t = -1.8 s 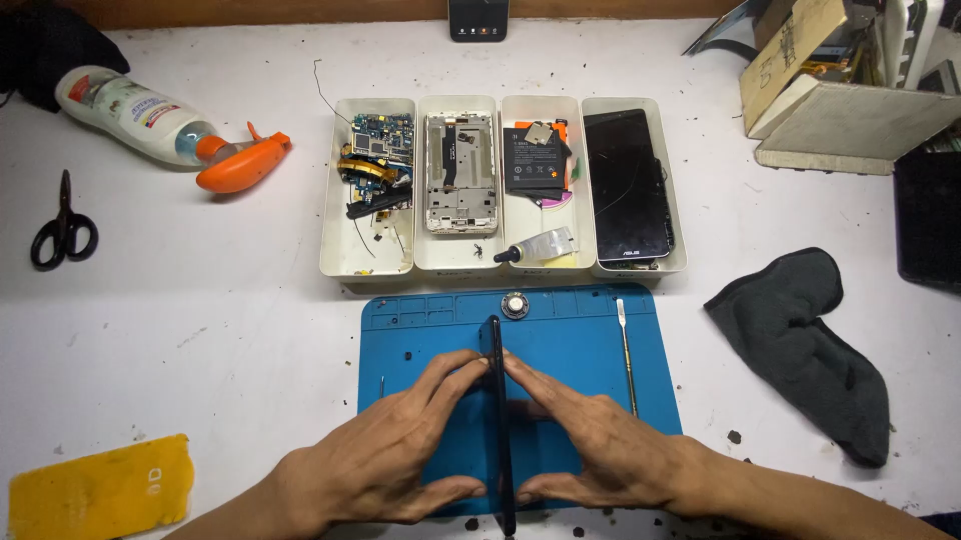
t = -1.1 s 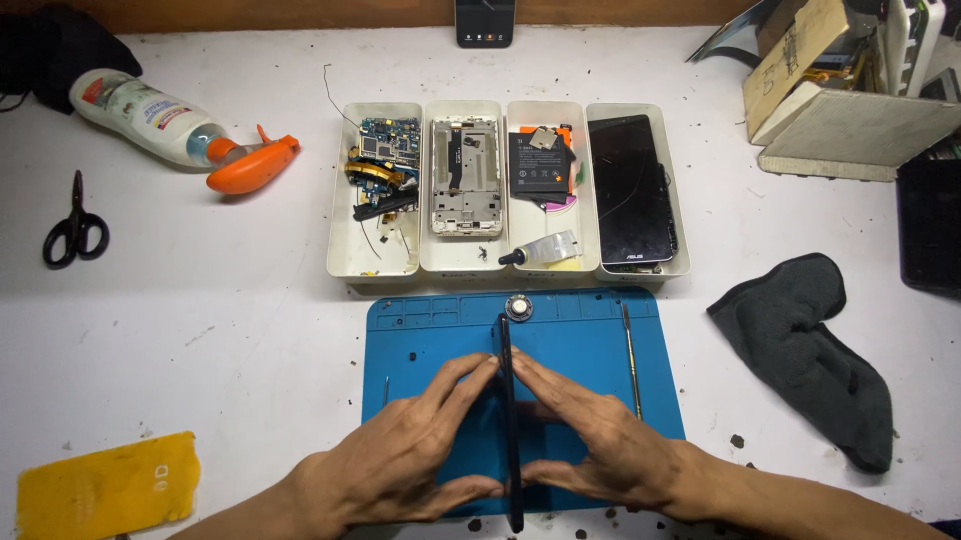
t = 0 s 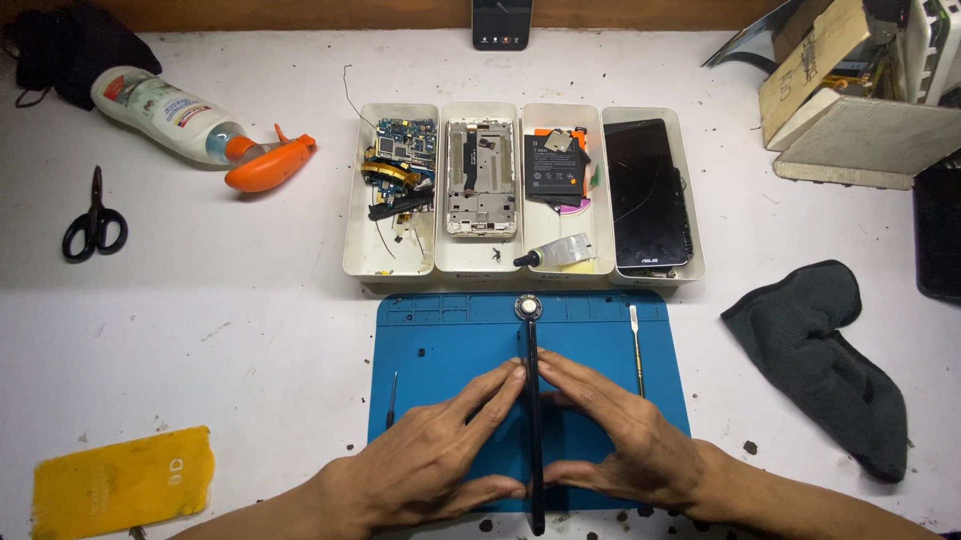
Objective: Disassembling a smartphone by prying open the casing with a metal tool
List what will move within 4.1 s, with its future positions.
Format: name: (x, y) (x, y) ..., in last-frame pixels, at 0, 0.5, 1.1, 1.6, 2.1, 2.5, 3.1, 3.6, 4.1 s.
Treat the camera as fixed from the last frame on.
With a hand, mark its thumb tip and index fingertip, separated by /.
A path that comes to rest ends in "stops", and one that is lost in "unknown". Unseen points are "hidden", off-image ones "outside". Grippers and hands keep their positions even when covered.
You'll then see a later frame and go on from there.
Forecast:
left hand: (522, 491)/(523, 369) (518, 465)/(520, 363) (508, 441)/(515, 370) (498, 436)/(500, 364) (496, 433)/(499, 361) (467, 371)/(451, 376) (459, 353)/(446, 357) (477, 371)/(472, 352) (490, 397)/(483, 354)
right hand: (542, 485)/(544, 369) (535, 490)/(533, 369) (557, 536)/(555, 338) (560, 522)/(549, 331) (558, 513)/(549, 327) (622, 370)/(641, 370) (624, 352)/(639, 349) (614, 383)/(632, 371) (604, 387)/(620, 380)

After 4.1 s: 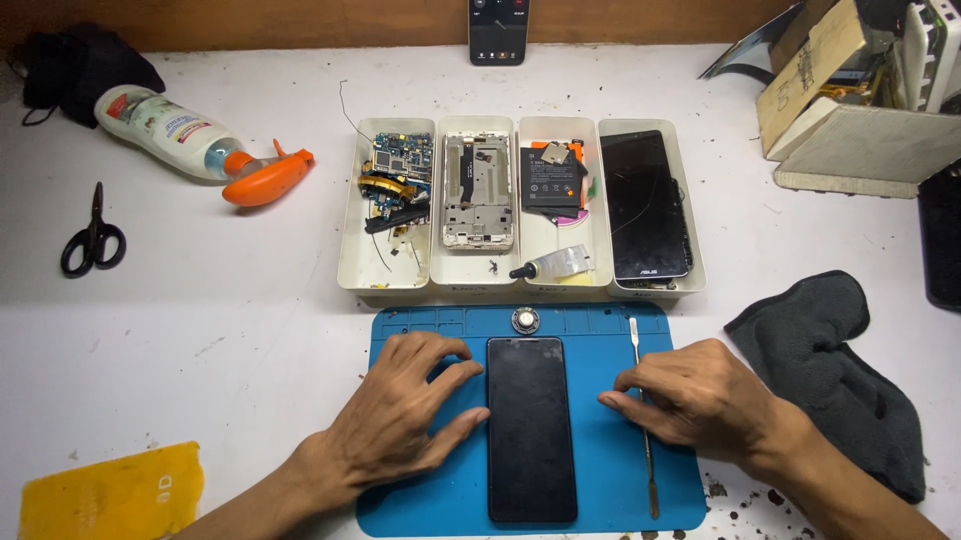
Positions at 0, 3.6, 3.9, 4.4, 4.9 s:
black Vivo smartphone: (530, 429) (533, 429) (532, 431) (532, 404) (539, 403)
left hand: (485, 413)/(478, 369) (514, 496)/(516, 332) (524, 457)/(534, 340) (516, 388)/(513, 304) (507, 379)/(496, 302)
right hand: (603, 403)/(620, 395) (727, 489)/(689, 455) (610, 394)/(606, 297) (557, 445)/(523, 397) (557, 445)/(553, 422)

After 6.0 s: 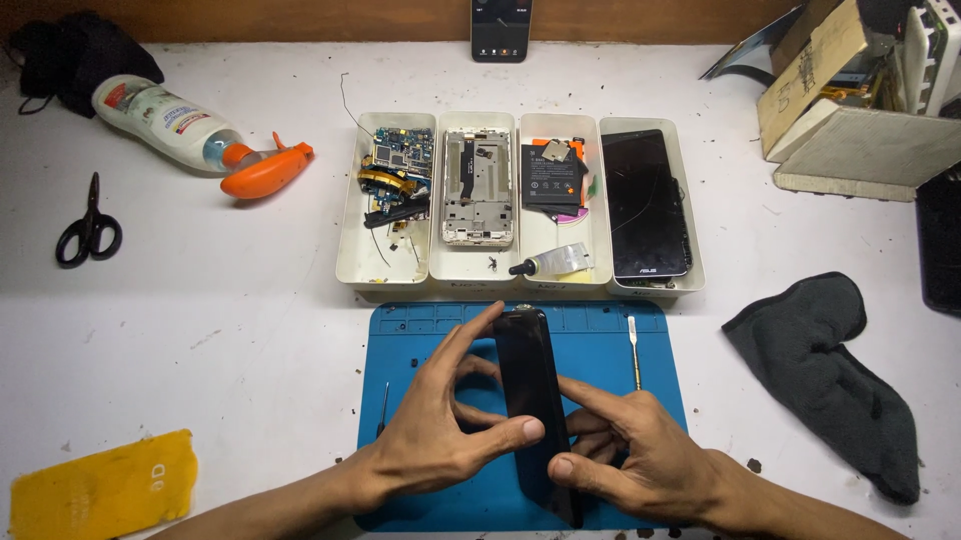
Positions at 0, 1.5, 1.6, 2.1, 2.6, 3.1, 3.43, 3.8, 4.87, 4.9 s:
black Vivo smartphone: (536, 415) (528, 422) (527, 423) (524, 422) (526, 426) (534, 429) (538, 430) (540, 452) (531, 382) (531, 382)
gold metal pry tool: (638, 386) (638, 386) (638, 386) (642, 415) (661, 416) (654, 382) (675, 340) (718, 325) (710, 365) (713, 365)
left hand: (536, 421)/(502, 300) (527, 426)/(512, 304) (526, 427)/(510, 302) (525, 426)/(514, 305) (524, 430)/(511, 312) (522, 410)/(491, 334) (528, 419)/(482, 358) (520, 451)/(502, 406) (516, 396)/(521, 374) (515, 396)/(521, 373)
right hand: (553, 465)/(535, 374) (562, 462)/(536, 380) (577, 437)/(561, 389) (622, 397)/(675, 406) (630, 378)/(647, 407) (643, 360)/(633, 369) (690, 343)/(641, 323) (751, 312)/(680, 329) (705, 374)/(661, 370) (702, 375)/(657, 371)

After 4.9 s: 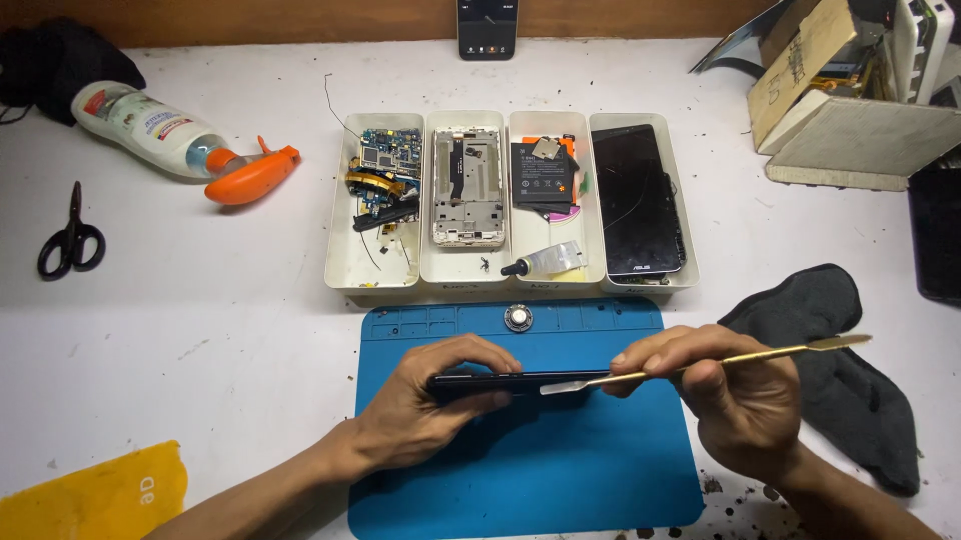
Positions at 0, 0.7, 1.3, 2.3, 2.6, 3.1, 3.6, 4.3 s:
black Vivo smartphone: (524, 384) (523, 370) (515, 378) (522, 359) (511, 400) (497, 414) (480, 403) (482, 393)
gold metal pry tool: (706, 363) (679, 416) (684, 377) (650, 339) (675, 374) (689, 412) (673, 391) (657, 376)
left hand: (508, 399)/(514, 376) (500, 385)/(522, 355) (479, 363)/(500, 338) (496, 344)/(491, 309) (496, 343)/(474, 278) (496, 363)/(523, 306) (491, 381)/(524, 311) (492, 362)/(544, 328)
right hand: (696, 373)/(651, 369) (662, 435)/(618, 406) (680, 393)/(632, 388) (649, 322)/(624, 331) (648, 359)/(612, 351) (662, 396)/(613, 381) (657, 387)/(615, 369) (638, 387)/(600, 370)

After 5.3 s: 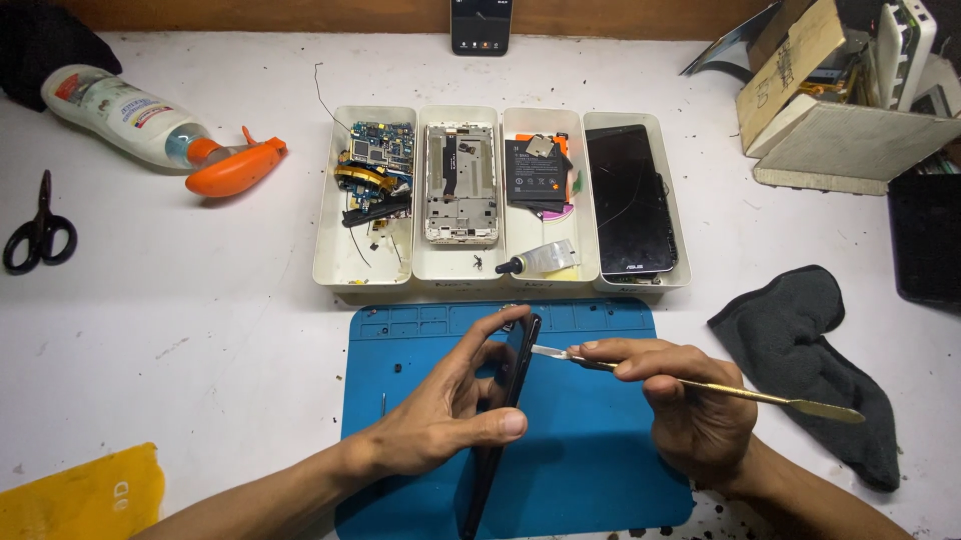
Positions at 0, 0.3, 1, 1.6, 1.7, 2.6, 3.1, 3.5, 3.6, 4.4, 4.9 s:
black Vivo smartphone: (500, 423) (503, 427) (511, 441) (513, 450) (515, 452) (505, 446) (498, 449) (495, 436) stops
gold metal pry tool: (691, 384) (689, 413) (716, 461) (746, 477) (749, 447) (694, 503) (735, 414) (750, 423) (750, 429) (721, 455) (669, 485)
left hand: (522, 419)/(529, 311) (528, 432)/(531, 316) (553, 458)/(552, 334) (549, 475)/(560, 345) (547, 480)/(561, 349) (541, 462)/(557, 342) (533, 463)/(560, 345) (531, 440)/(546, 331) (531, 441)/(546, 332) (534, 446)/(550, 336) (530, 437)/(541, 328)
right hand: (655, 382)/(617, 373) (646, 407)/(607, 394) (646, 456)/(623, 430) (653, 469)/(627, 442) (663, 451)/(632, 432) (648, 509)/(620, 465) (686, 429)/(635, 424) (698, 433)/(652, 422) (694, 434)/(649, 421) (665, 457)/(630, 429) (623, 477)/(601, 439)

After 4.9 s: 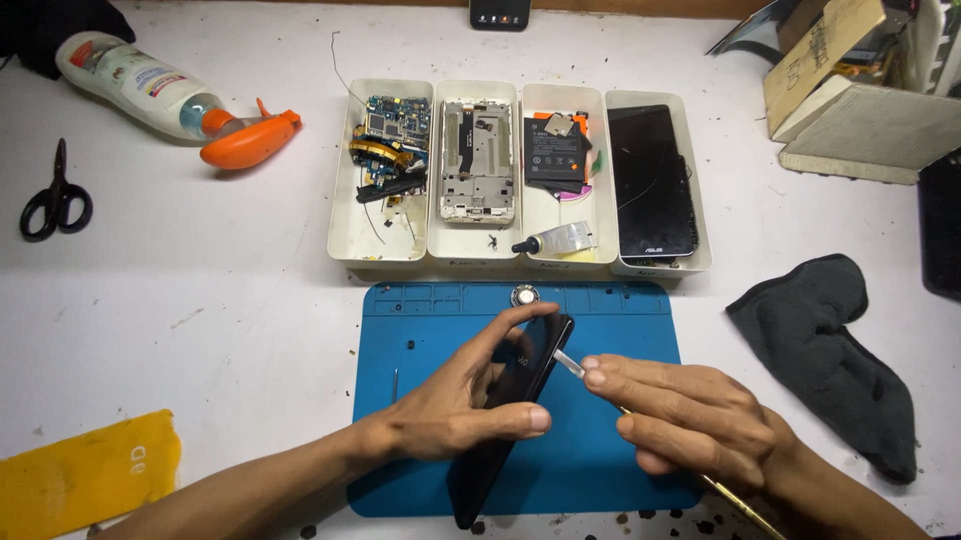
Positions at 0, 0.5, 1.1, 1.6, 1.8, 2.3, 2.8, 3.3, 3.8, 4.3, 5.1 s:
black Vivo smartphone: (509, 414) (494, 381) (453, 345) (464, 349) (480, 356) (499, 335) (490, 341) (494, 366) (487, 384) (484, 390) (507, 437)
gold metal pry tool: (691, 469) (719, 394) (671, 356) (652, 340) (652, 329) (694, 311) (692, 322) (666, 323) (604, 369) (609, 380) hidden
left hand: (548, 418)/(560, 310) (510, 360)/(511, 268) (445, 326)/(501, 280) (442, 345)/(499, 298) (471, 327)/(525, 283) (491, 335)/(493, 317) (478, 339)/(482, 309) (487, 349)/(498, 309) (487, 353)/(498, 317) (487, 357)/(499, 318) (537, 401)/(570, 335)
right hand: (643, 460)/(621, 422) (687, 399)/(652, 390) (652, 378)/(623, 390) (615, 381)/(616, 362) (601, 377)/(619, 343) (632, 334)/(657, 314) (621, 352)/(644, 321) (601, 380)/(609, 355) (591, 392)/(617, 385) (579, 394)/(613, 375) (575, 372)/(640, 369)

